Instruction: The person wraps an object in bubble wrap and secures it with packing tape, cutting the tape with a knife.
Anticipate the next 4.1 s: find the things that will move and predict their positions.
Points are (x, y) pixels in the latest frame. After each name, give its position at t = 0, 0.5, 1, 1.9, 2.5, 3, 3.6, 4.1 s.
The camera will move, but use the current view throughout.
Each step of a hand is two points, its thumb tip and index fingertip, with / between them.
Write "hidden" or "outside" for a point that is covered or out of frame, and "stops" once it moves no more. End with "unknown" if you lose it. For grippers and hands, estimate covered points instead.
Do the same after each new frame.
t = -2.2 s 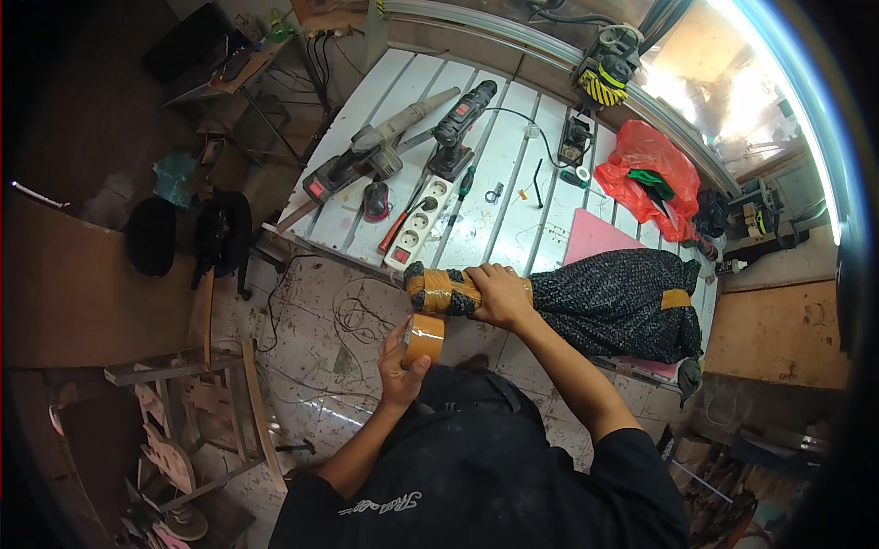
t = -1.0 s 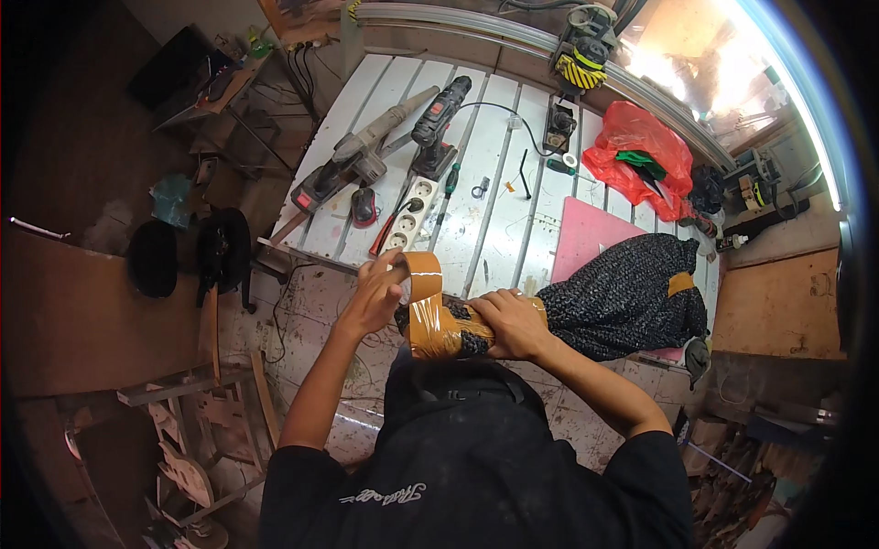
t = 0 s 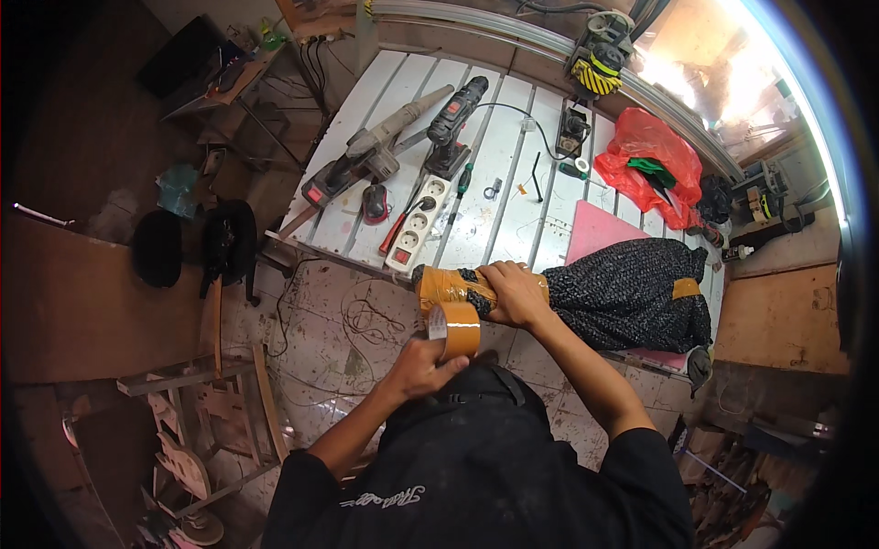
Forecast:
roll of brown packing tape: (455, 329) (457, 268) (442, 278) (451, 295) (422, 298) (389, 290) (380, 286) (396, 194)
long object wrapped in black bubble wrap: (588, 294) (590, 295) (589, 294) (595, 283) (615, 289) (617, 288) (628, 289) (619, 282)
left hand: (466, 363)/(461, 349) (454, 279)/(456, 290) (445, 295)/(437, 283) (452, 324)/(443, 298) (426, 319)/(408, 291) (396, 305)/(404, 287) (381, 302)/(392, 278) (392, 225)/(413, 220)
right hand: (488, 307)/(482, 270) (486, 314)/(481, 275) (481, 317)/(475, 271) (394, 201)/(397, 196) (564, 261)/(567, 258) (709, 313)/(710, 315) (694, 323)/(683, 324) (717, 310)/(693, 310)

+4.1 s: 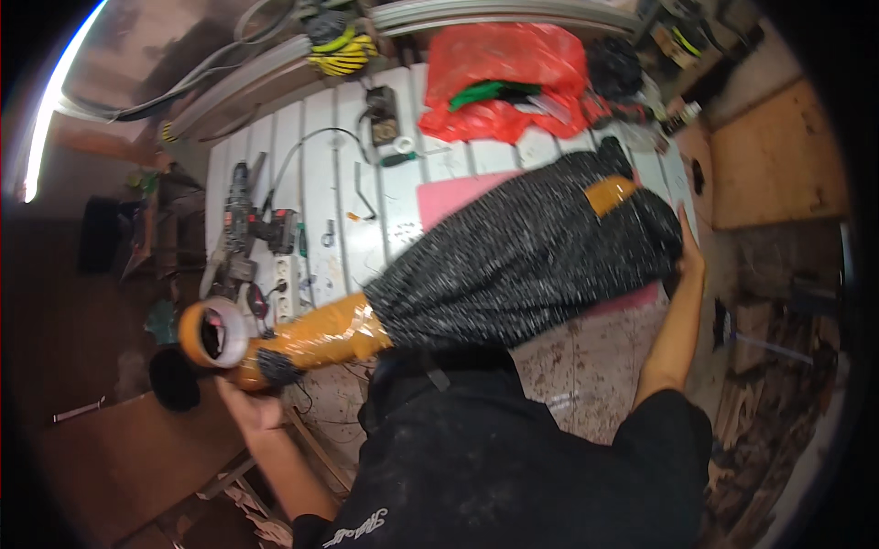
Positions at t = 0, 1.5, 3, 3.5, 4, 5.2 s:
roll of brown packing tape: (213, 334) (274, 318) (277, 309) (265, 305) (229, 292) (230, 330)
long object wrapped in black bubble wrap: (474, 272) (423, 290) (400, 294) (400, 294) (400, 294) (462, 265)
red utility knife: hidden (508, 377) (350, 316) (309, 349) (355, 264) (360, 252)
left hand: (219, 360)/(240, 337) (280, 338)/(295, 318) (308, 319)/(309, 301) (297, 315)/(303, 295) (252, 290)/(259, 274) (252, 329)/(256, 327)
right hand: (678, 205)/(649, 216) (537, 401)/(539, 384) (362, 332)/(369, 316) (325, 356)/(329, 338) (370, 270)/(381, 262) (326, 340)/(320, 305)

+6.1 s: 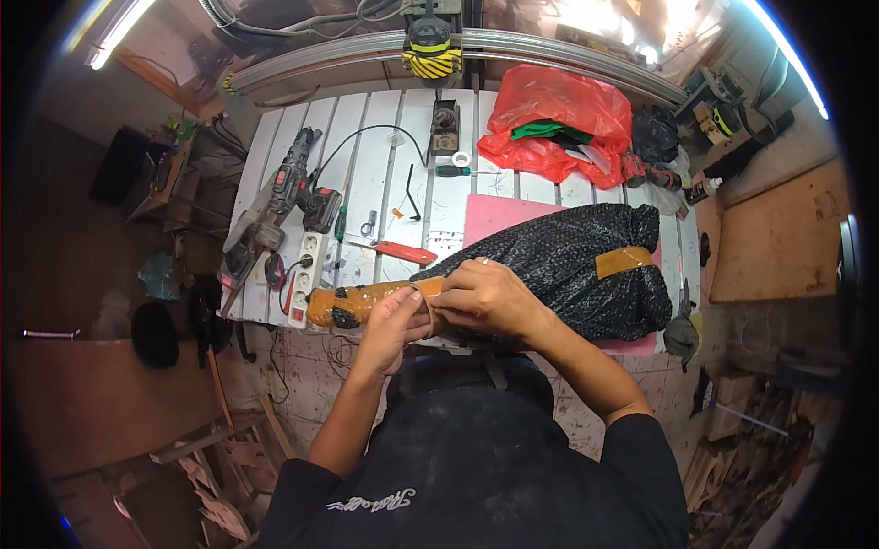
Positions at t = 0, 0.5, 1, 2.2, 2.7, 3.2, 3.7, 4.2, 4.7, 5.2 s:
roll of brown packing tape: (429, 305) (480, 315) (482, 303) (499, 174) stops
long object wrapped in black bubble wrap: (519, 272) (519, 272) (519, 272) (522, 276) (521, 279) (511, 275) (509, 277) (503, 285) (511, 280) (508, 279)
left hand: (419, 294)/(432, 292) (481, 325)/(481, 297) (476, 305)/(487, 280) (524, 330)/(508, 325) (536, 343)/(525, 316) (516, 339)/(508, 310) (524, 338)/(504, 319) (527, 316)/(509, 320) (509, 347)/(508, 323) (504, 350)/(509, 318)
right hand: (448, 313)/(444, 302) (490, 295)/(485, 292) (487, 281)/(490, 279) (563, 351)/(567, 323) (564, 317)/(577, 316) (527, 337)/(539, 316) (524, 321)/(542, 317) (538, 338)/(529, 321) (538, 333)/(524, 316) (520, 176)/(506, 151)

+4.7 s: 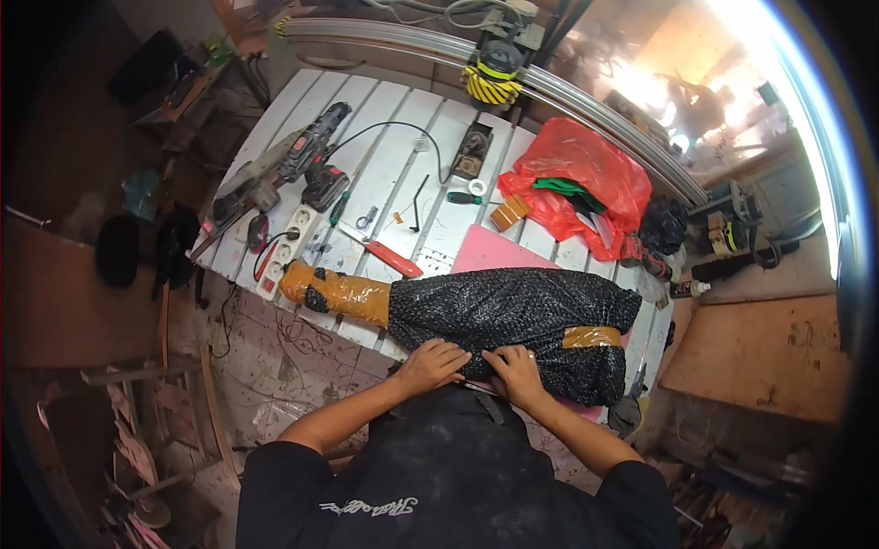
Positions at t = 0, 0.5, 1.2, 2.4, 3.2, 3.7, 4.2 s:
roll of brown packing tape: (510, 213) (507, 213) (507, 270) (494, 317) (501, 291) (497, 254) (504, 244)
left hand: (463, 379)/(469, 357) (457, 380)/(471, 352) (494, 262)/(490, 252) (478, 291)/(484, 289) (479, 301)/(474, 285) (479, 306)/(459, 290) (479, 307)/(462, 296)
right hand: (494, 374)/(486, 355) (524, 221)/(520, 193) (488, 287)/(518, 260) (505, 303)/(507, 321) (505, 259)/(503, 279) (492, 229)/(494, 239) (492, 237)/(494, 241)

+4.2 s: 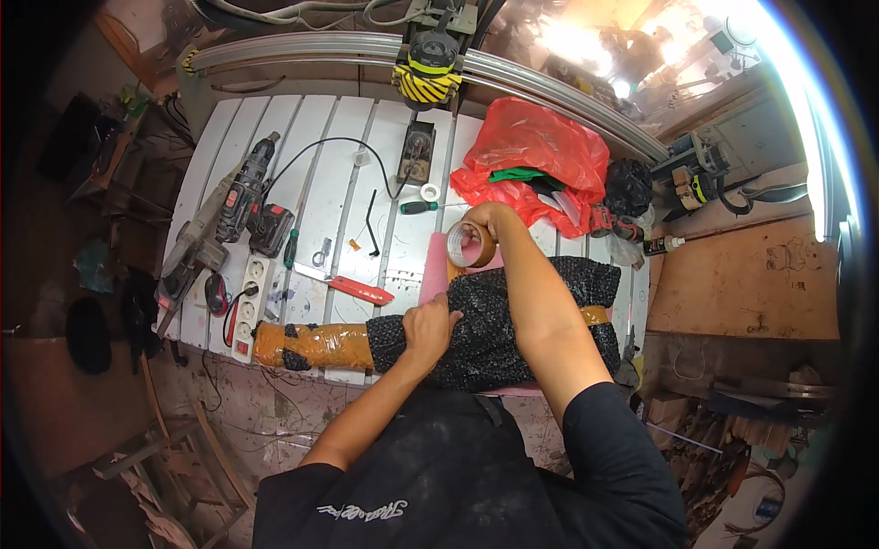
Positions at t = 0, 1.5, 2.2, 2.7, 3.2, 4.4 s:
roll of brown packing tape: (471, 243) (452, 221) stops
left hand: (460, 315)/(440, 309) (447, 323)/(450, 311) (460, 363)/(456, 330) (454, 390)/(458, 361) (454, 388)/(447, 362) (450, 381)/(437, 361)
right hand: (456, 237)/(459, 241) (475, 320)/(467, 300) (470, 273)/(470, 248) (486, 387)/(481, 363) (470, 395)/(465, 365) (470, 386)/(466, 353)

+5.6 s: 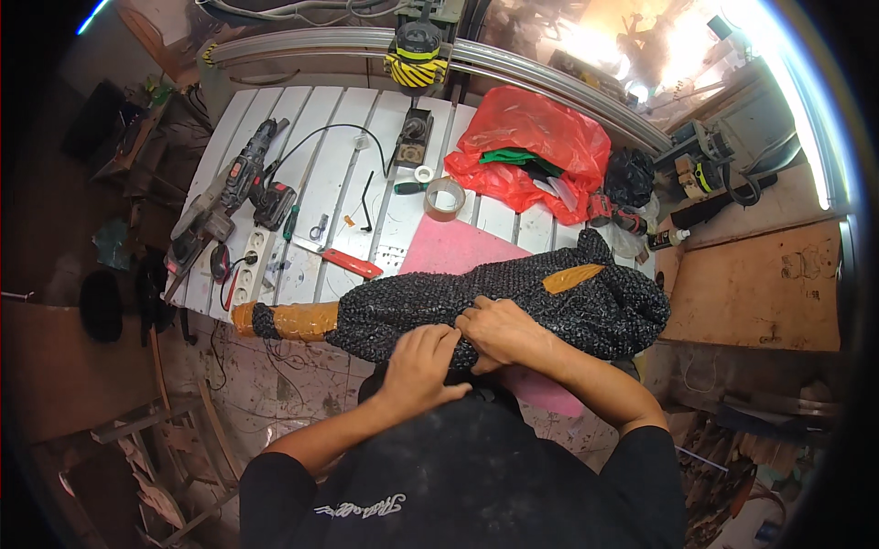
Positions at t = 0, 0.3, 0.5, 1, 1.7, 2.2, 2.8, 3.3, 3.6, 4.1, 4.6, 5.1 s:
roll of brown packing tape: (444, 199) (444, 199) (444, 199) (432, 193) (481, 276) (468, 258) (458, 221) (460, 238) (462, 245) (470, 249) (486, 223) (539, 288)
long object wrapped in black bubble wrap: (464, 313) (463, 301) (458, 300) (446, 292) (454, 284) (453, 280) (454, 282) (457, 280) (458, 286) (455, 285) (454, 278) (461, 238)
left hand: (463, 385)/(458, 332) (461, 349)/(449, 321) (464, 338)/(450, 318) (460, 329)/(447, 306) (468, 313)/(449, 279) (482, 296)/(448, 276) (482, 302)/(457, 272) (479, 300)/(467, 271) (480, 309)/(468, 280) (480, 309)/(456, 281) (473, 312)/(464, 269) (467, 254)/(455, 222)
right hand: (480, 364)/(473, 331) (482, 356)/(472, 321) (459, 296)/(455, 281) (439, 200)/(453, 208) (490, 286)/(496, 268) (464, 273)/(478, 259) (447, 263)/(457, 244) (454, 238)/(458, 201) (476, 261)/(452, 219) (482, 268)/(452, 248) (510, 259)/(498, 246) (539, 336)/(544, 323)

